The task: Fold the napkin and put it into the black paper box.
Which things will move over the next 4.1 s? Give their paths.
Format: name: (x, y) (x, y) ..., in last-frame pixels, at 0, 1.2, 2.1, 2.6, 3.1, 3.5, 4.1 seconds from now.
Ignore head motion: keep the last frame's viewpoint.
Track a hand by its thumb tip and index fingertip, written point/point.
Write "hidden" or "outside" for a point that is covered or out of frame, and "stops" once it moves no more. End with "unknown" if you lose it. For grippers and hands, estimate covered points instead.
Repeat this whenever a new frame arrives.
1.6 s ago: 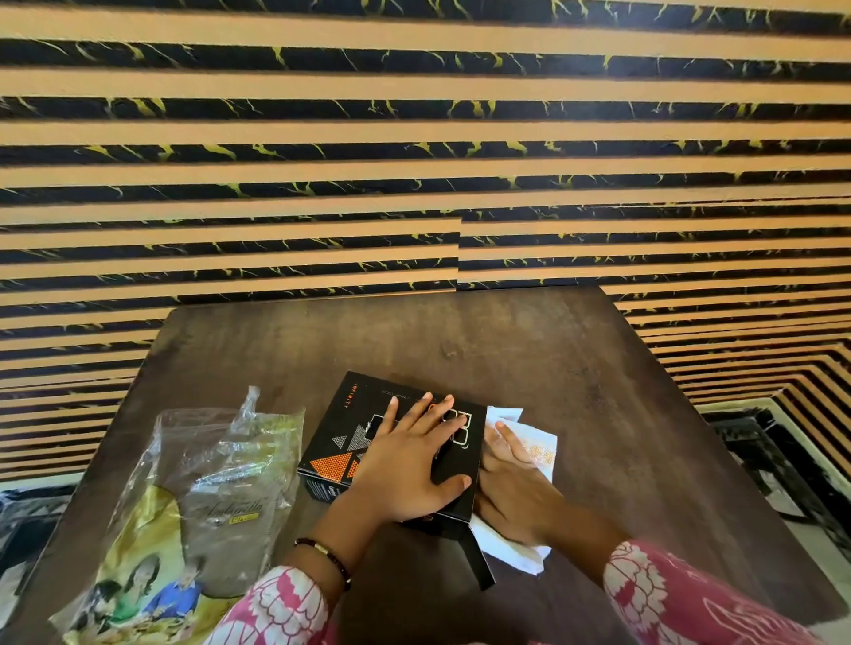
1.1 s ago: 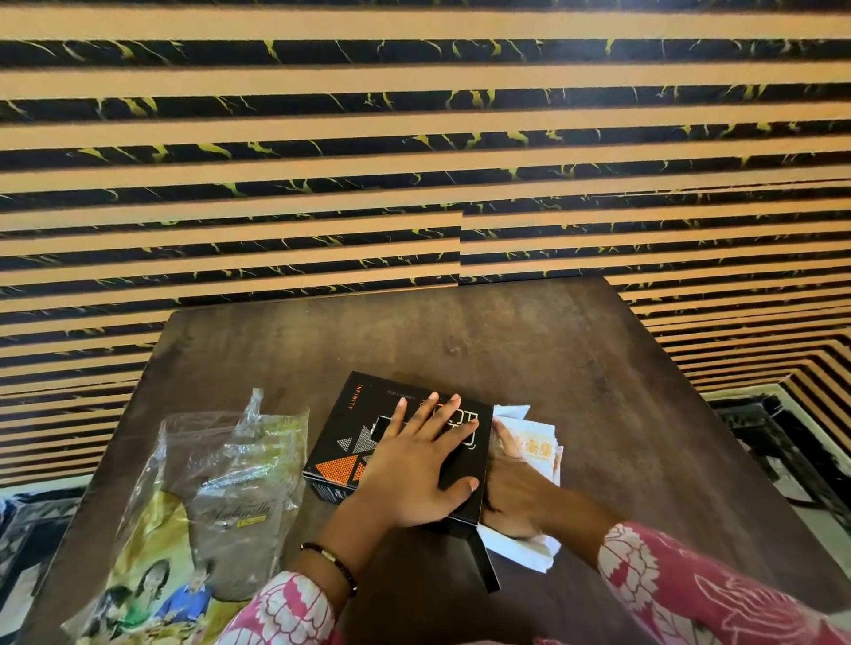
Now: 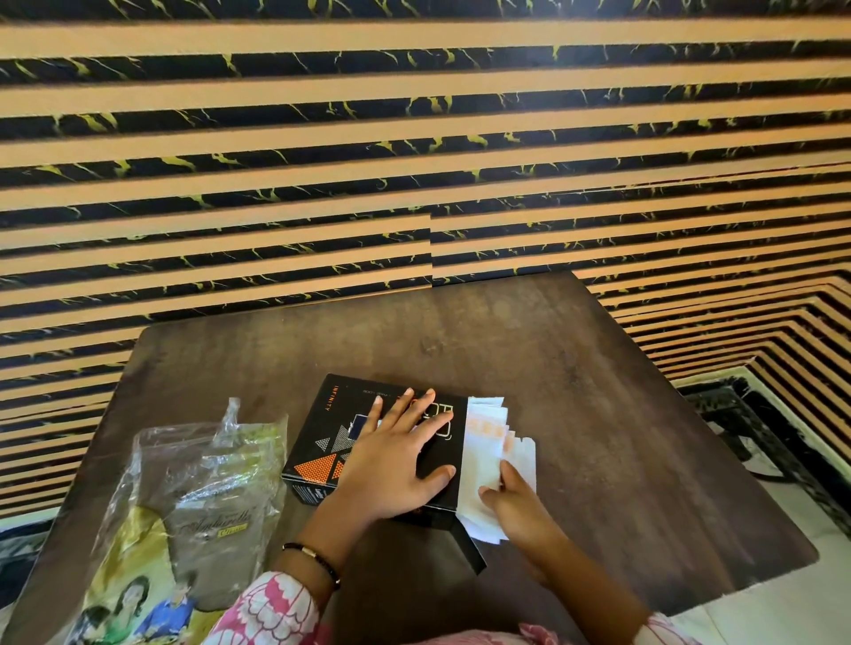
left hand: (452, 464)/(450, 404) (470, 490)/(449, 401) (478, 467)/(479, 413) (460, 431)/(463, 387) (458, 420)/(453, 383) (445, 403)/(443, 371) (349, 440)/(340, 417)
right hand: (481, 488)/(486, 457) (505, 425)/(476, 436) (529, 454)/(511, 449) (478, 461)/(495, 422) (452, 471)/(449, 436) (447, 461)/(461, 413) (382, 444)/(417, 415)

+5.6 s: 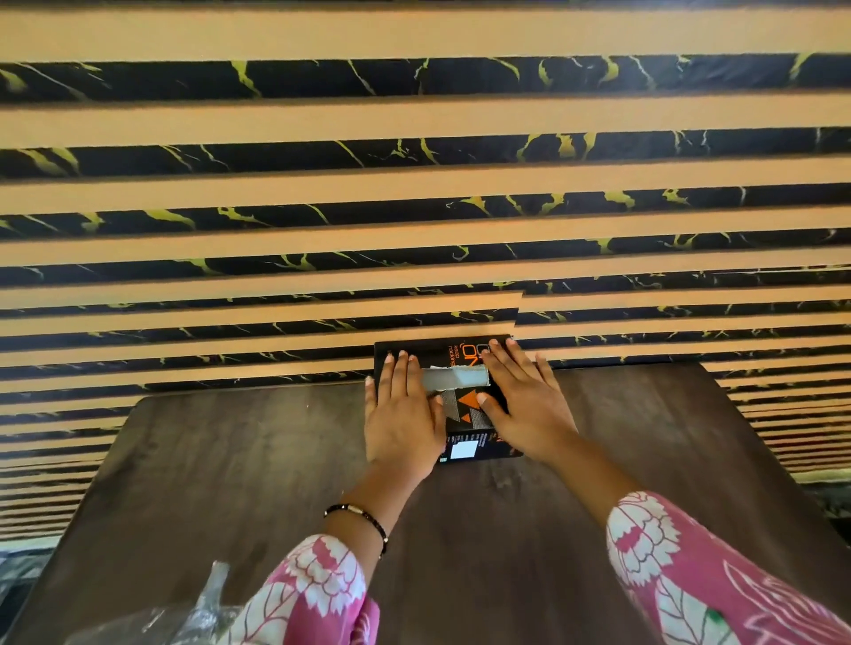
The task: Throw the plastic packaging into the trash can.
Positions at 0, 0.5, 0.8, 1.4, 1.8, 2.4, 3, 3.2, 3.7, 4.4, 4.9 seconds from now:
left hand: (434, 390)/(413, 353) outside outside outside outside outside outside outside outside unknown
right hand: (479, 388)/(485, 342) outside outside outside outside outside outside outside outside outside outside

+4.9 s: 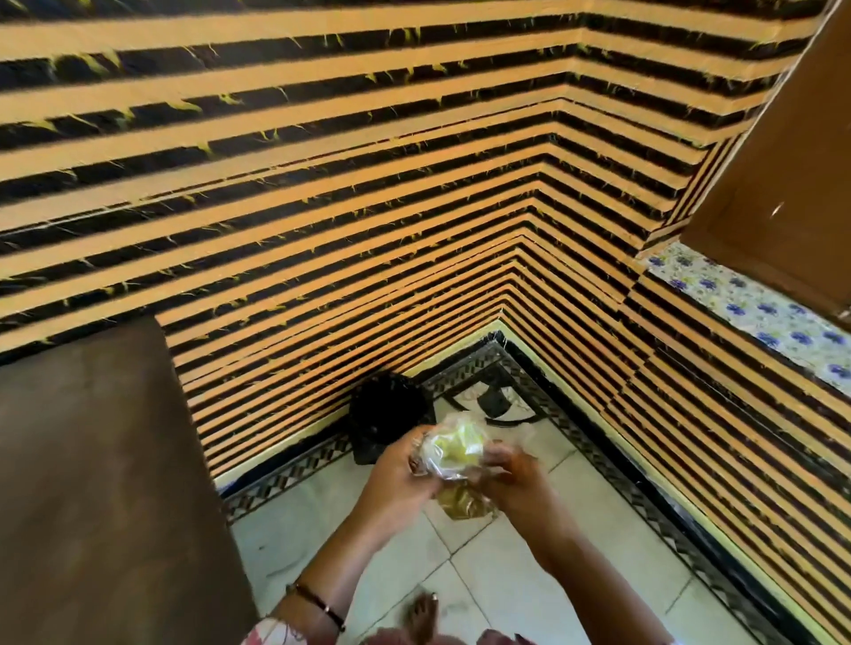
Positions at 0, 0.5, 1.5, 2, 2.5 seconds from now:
clear and yellow plastic packaging: (456, 459) (438, 351) (430, 344) (388, 413) hidden
left hand: (460, 472)/(458, 434) (443, 364)/(440, 355) (406, 384)/(385, 386) (384, 429)/(359, 420) (383, 429)/(358, 424)
right hand: (468, 474)/(465, 460) (451, 382)/(447, 339) (440, 347)/(431, 341) (395, 412)/(395, 408) (387, 422)/(382, 424)

